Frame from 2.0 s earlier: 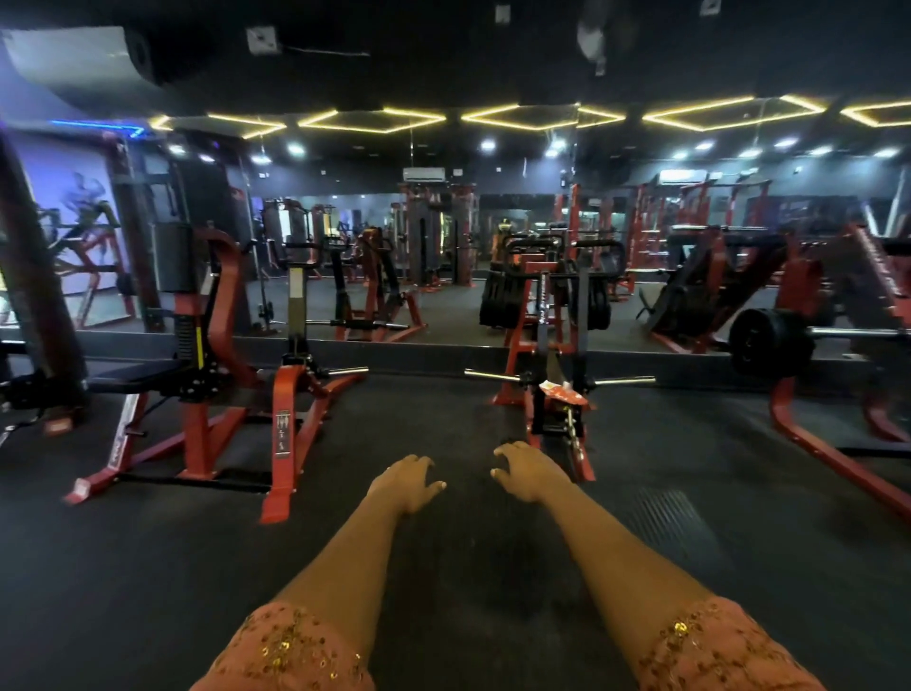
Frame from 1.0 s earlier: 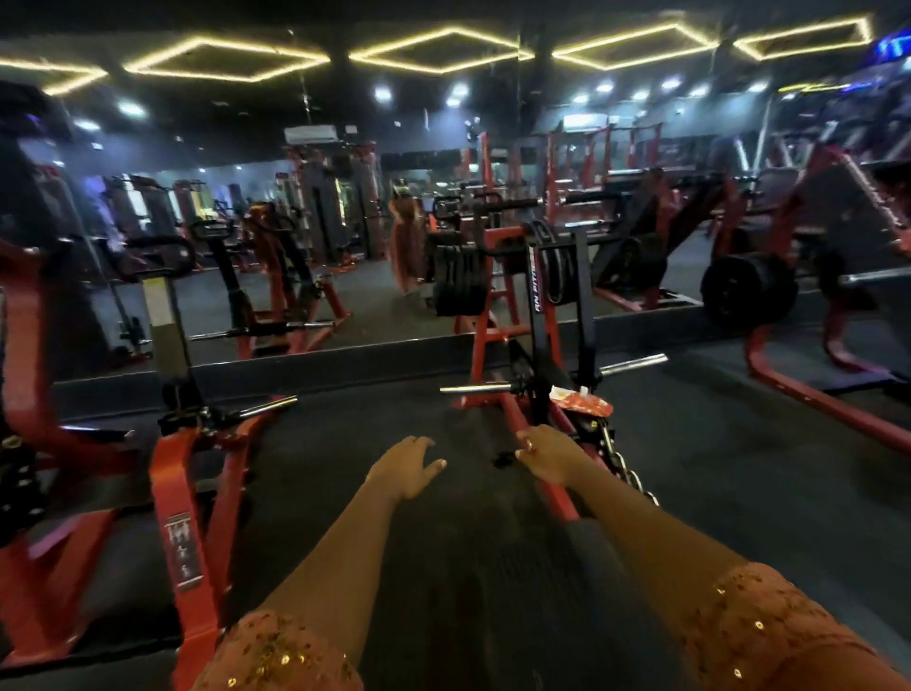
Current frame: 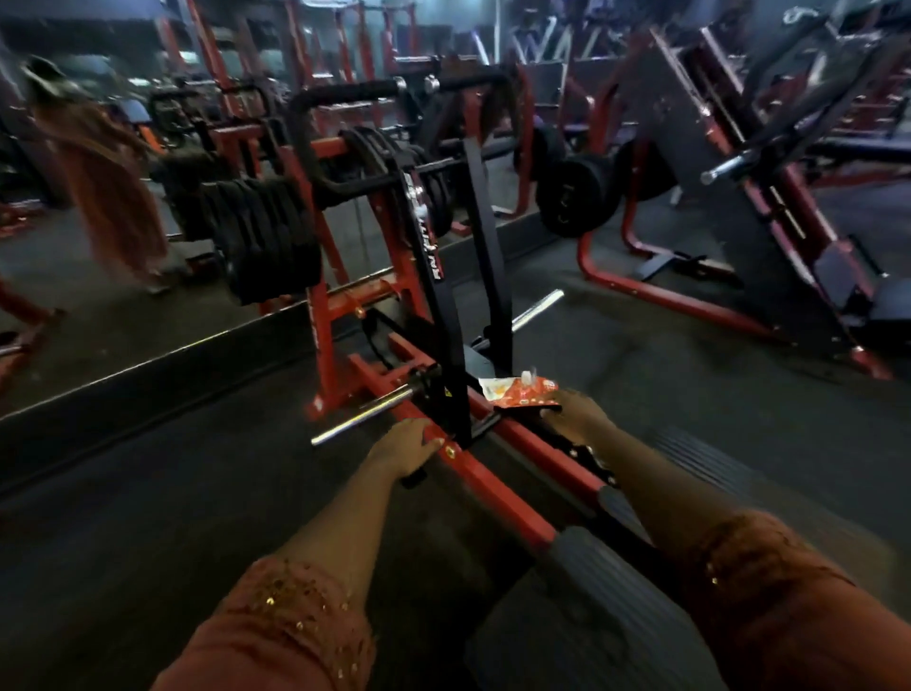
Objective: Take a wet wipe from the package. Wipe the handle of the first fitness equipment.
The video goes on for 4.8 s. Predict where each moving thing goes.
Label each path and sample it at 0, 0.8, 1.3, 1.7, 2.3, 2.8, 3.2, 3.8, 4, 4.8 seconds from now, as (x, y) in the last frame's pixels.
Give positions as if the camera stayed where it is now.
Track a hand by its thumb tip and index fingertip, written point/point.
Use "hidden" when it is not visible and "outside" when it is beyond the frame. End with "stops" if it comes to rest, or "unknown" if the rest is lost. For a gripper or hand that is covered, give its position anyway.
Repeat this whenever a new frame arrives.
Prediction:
white wet wipe: (527, 378) (527, 378) (527, 378) (526, 377) (535, 356) (500, 317) (410, 299) (367, 180) (380, 146) (348, 59)
left hand: (442, 441)/(428, 423) (455, 380)/(452, 376) (484, 373)/(484, 369) (513, 397)/(511, 373) (509, 388)/(517, 363) (451, 326)/(455, 315) (331, 306)/(334, 294) (277, 134)/(274, 134) (297, 99)/(295, 104) (317, 100)/(304, 82)
right hand: (544, 411)/(542, 395) (523, 371)/(529, 370) (525, 371)/(525, 367) (526, 376)/(528, 376) (533, 356)/(535, 355) (504, 310)/(502, 312) (405, 292)/(406, 288) (365, 170)/(362, 176) (375, 146)/(374, 149) (359, 68)/(352, 48)

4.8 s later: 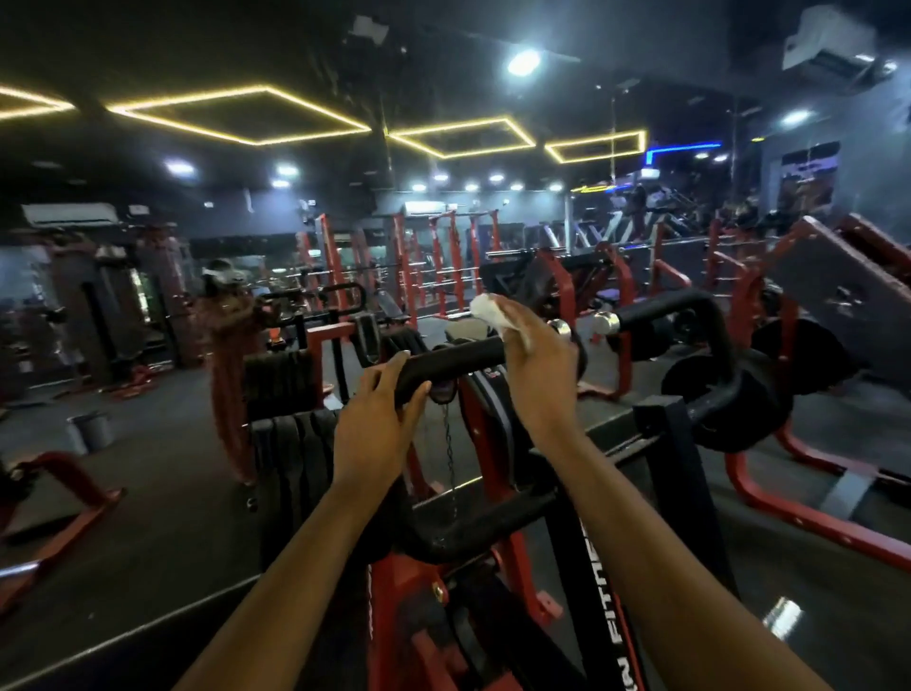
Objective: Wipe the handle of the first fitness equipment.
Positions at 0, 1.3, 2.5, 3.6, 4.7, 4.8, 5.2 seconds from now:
white wet wipe: (494, 313) (484, 337) (497, 382) (470, 386) (466, 341) (493, 335) (432, 347)
left hand: (423, 380)/(404, 345) (419, 382)/(398, 350) (418, 383)/(397, 353) (417, 383)/(401, 353) (413, 388)/(389, 358) stops
right hand: (513, 328)/(500, 294) (507, 361)/(477, 333) (520, 382)/(526, 364) (474, 386)/(470, 368) (505, 343)/(471, 333) (530, 340)/(496, 327) (477, 357)/(435, 335)

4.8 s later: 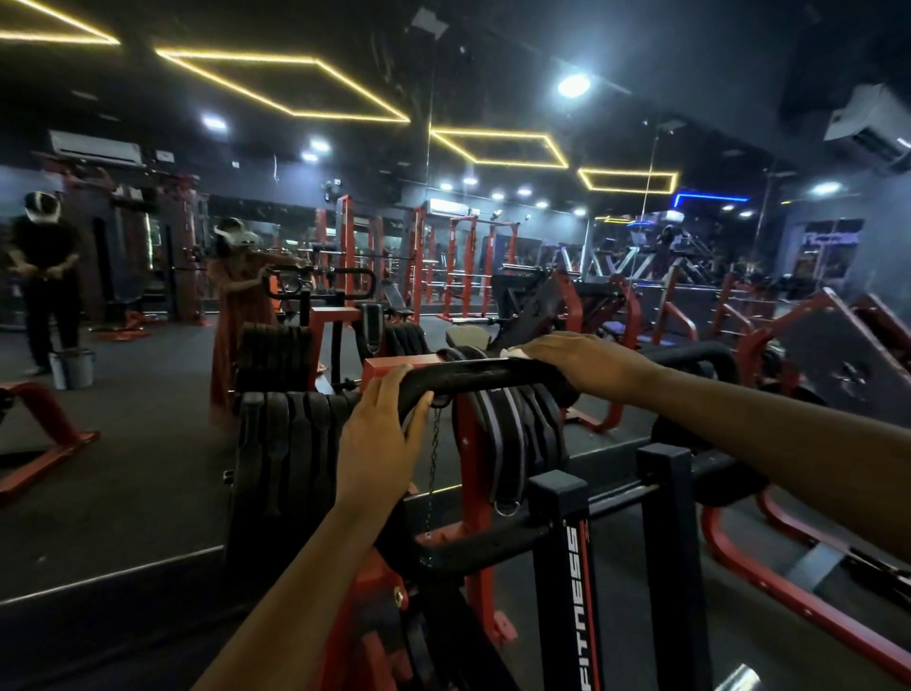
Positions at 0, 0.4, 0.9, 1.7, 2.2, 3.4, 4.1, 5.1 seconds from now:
white wet wipe: (514, 353) (452, 355) (424, 360) (392, 509) (403, 513) (420, 542) (493, 516) (509, 513)
left hand: (427, 395)/(406, 360) (427, 396)/(411, 365) (398, 405)/(397, 390) (351, 455)/(386, 438) (352, 456)/(366, 423) (424, 502)/(362, 436) (422, 517)/(362, 443) (423, 577)/(426, 523)
right hand: (551, 366)/(518, 346) (495, 374)/(456, 343) (438, 389)/(423, 346) (420, 559)/(394, 508) (431, 553)/(405, 514) (452, 623)/(420, 557) (519, 590)/(497, 523) (517, 588)/(517, 524)

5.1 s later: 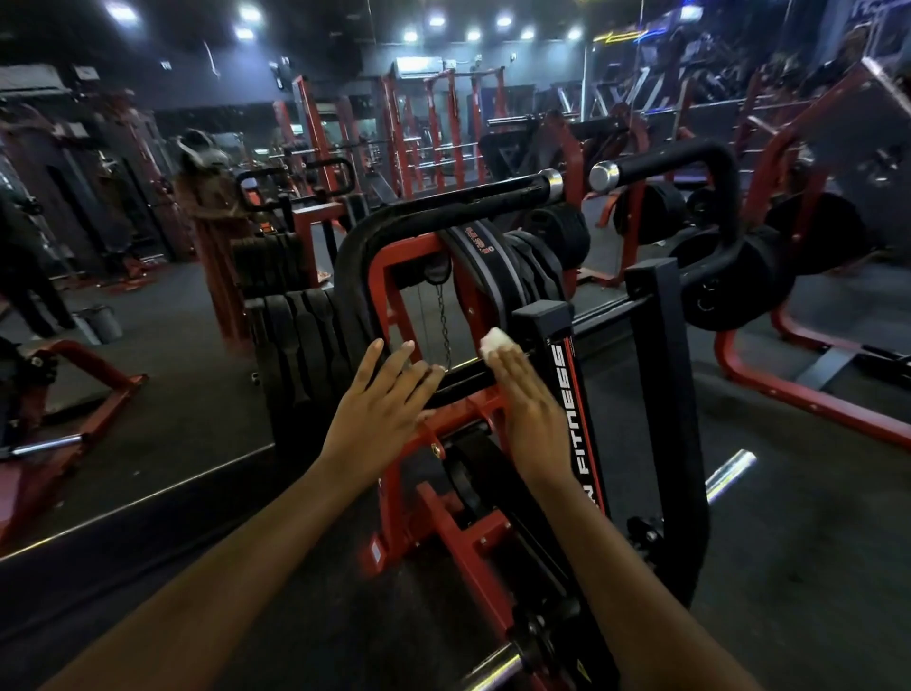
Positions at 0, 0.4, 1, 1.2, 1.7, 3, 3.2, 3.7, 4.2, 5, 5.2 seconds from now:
white wet wipe: (495, 343) (470, 376) (446, 422) (511, 384) (506, 329) (595, 568) outside hidden hidden hidden hidden
left hand: (423, 406)/(420, 365) (423, 405)/(419, 365) (424, 404)/(421, 364) (424, 404)/(422, 364) (422, 410)/(424, 366) (531, 617)/(546, 566) outside unknown
right hand: (511, 404)/(502, 350) (468, 432)/(476, 386) (460, 403)/(466, 387) (507, 391)/(518, 373) (511, 370)/(505, 330) (640, 631)/(618, 584) outside unknown

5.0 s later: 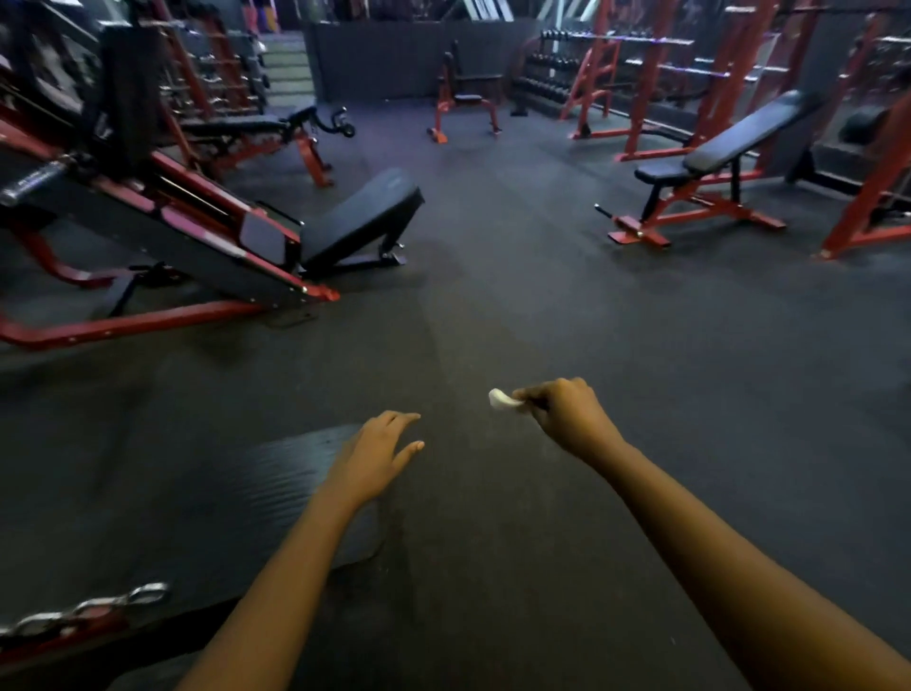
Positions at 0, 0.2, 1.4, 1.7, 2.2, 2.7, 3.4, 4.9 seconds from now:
white wet wipe: (505, 399) (492, 333) (182, 192) (68, 172) outside outside outside outside
left hand: (422, 432)/(418, 403) (429, 360)/(420, 340) (155, 241)/(125, 238) (70, 235)/(34, 239) outside outside outside outside
right hand: (533, 396)/(514, 385) (516, 327)/(498, 321) (188, 182)/(171, 185) (75, 162)/(58, 166) outside outside outside outside

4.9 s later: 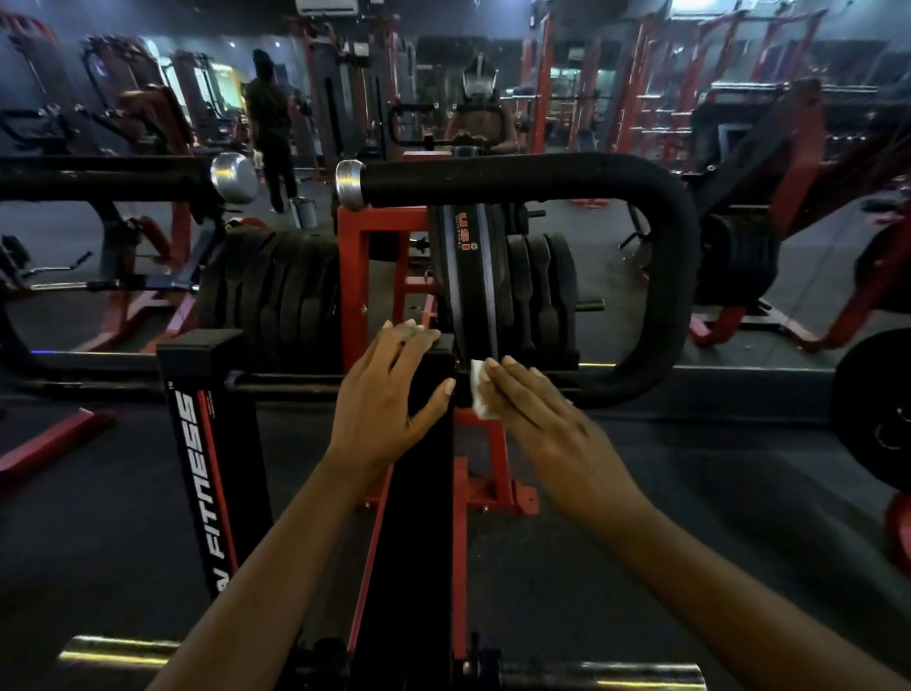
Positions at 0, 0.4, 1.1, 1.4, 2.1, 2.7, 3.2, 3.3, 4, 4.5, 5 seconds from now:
white wet wipe: (483, 389) (472, 384) (538, 375) (542, 374) (607, 378) (636, 339) (655, 290) (648, 239) (673, 188) (669, 193) (630, 165)
left hand: (448, 365)/(429, 327) (460, 388)/(443, 328) (509, 409)/(500, 345) (500, 401)/(491, 355) (546, 408)/(528, 354) (624, 387)/(585, 360) (678, 362)/(619, 335) (678, 362)/(619, 332) (704, 215)/(644, 215) (705, 224)/(668, 209) (718, 245)/(654, 192)
right hand: (537, 423)/(494, 371) (492, 410)/(471, 374) (598, 418)/(560, 364) (586, 426)/(551, 361) (666, 413)/(623, 367) (670, 348)/(643, 322) (694, 296)/(663, 275) (688, 241)/(658, 218) (703, 210)/(676, 171) (685, 200)/(669, 163) (672, 189)/(642, 151)

